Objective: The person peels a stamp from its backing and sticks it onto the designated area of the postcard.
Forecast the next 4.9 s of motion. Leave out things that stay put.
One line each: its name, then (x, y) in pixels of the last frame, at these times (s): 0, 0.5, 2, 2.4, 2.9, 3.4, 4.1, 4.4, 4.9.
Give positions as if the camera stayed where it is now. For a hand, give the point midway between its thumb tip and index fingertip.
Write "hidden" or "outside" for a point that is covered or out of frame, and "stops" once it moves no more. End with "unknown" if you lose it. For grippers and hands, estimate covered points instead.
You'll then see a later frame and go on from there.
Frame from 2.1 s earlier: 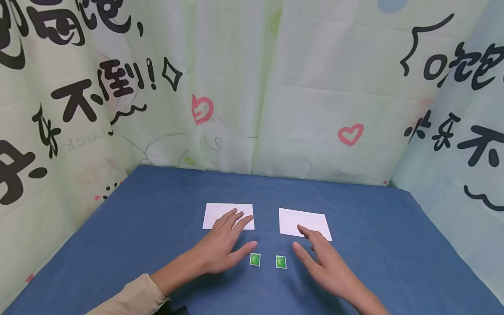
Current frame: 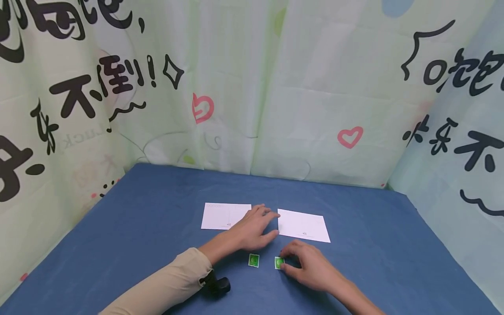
green postage stamp: (280, 263) (279, 263) (280, 263) (281, 261) (283, 252) (286, 243) (285, 238) (286, 237) (284, 241)
left hand: (285, 222) (290, 226) (289, 228) (289, 227) (289, 226) (285, 232) (288, 238) stops
right hand: (285, 260) (285, 260) (288, 258) (289, 256) (293, 249) (296, 244) stops

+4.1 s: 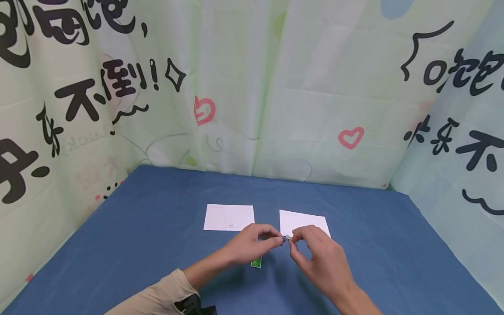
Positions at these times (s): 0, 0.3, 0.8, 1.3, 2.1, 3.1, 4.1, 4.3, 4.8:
green postage stamp: (287, 239) (287, 238) (286, 242) (283, 242) (278, 241) (276, 246) (272, 246) (274, 246) (276, 249)
left hand: (290, 238) (292, 240) (289, 239) (287, 241) (279, 245) (281, 249) (274, 246) (274, 247) (277, 249)
right hand: (299, 242) (300, 243) (298, 244) (292, 244) (287, 245) (287, 250) (296, 250) (292, 251) (287, 255)

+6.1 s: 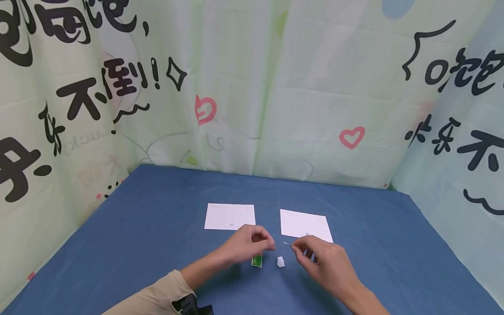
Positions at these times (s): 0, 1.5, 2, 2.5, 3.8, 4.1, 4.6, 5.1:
green postage stamp: (289, 245) (312, 223) (317, 222) (321, 223) stops
left hand: (280, 243) (284, 220) (286, 218) (286, 216) (289, 215) (290, 217) stops
right hand: (299, 247) (321, 222) (326, 220) (329, 221) stops

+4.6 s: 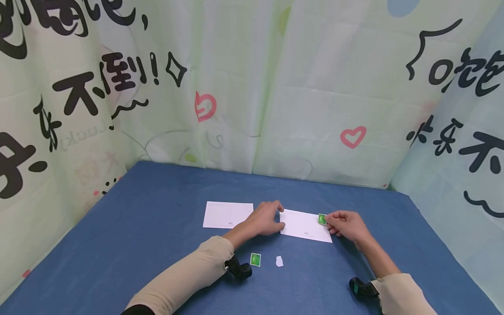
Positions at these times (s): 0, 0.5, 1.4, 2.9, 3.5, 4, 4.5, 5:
right hand: (331, 218) (330, 219) (330, 219) (328, 219) (323, 221) (322, 223) (323, 224) (321, 228)

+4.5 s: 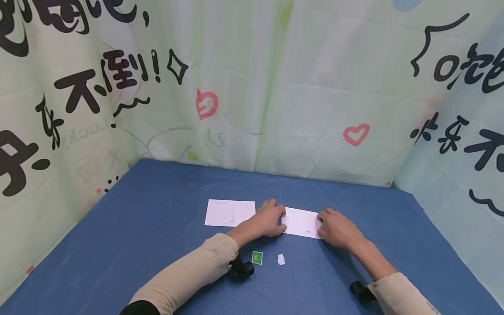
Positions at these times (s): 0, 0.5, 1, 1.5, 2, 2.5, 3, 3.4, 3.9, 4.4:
left hand: (292, 220) (291, 221) (292, 220) (292, 220) (290, 220) (287, 222) (280, 224) (271, 224) (259, 220) (246, 221)
right hand: (325, 223) (324, 227) (323, 228) (322, 226) (320, 223) (318, 225) (312, 228) (306, 229) (298, 231) (288, 241)

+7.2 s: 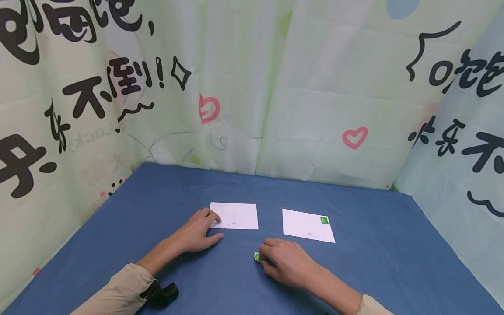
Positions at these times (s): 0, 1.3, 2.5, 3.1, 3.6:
green postage stamp: (258, 257) (268, 248) (266, 249) (264, 248) (261, 247)
left hand: (229, 227) (244, 234) (269, 256) (267, 254) (264, 254)
right hand: (269, 260) (282, 248) (278, 248) stops

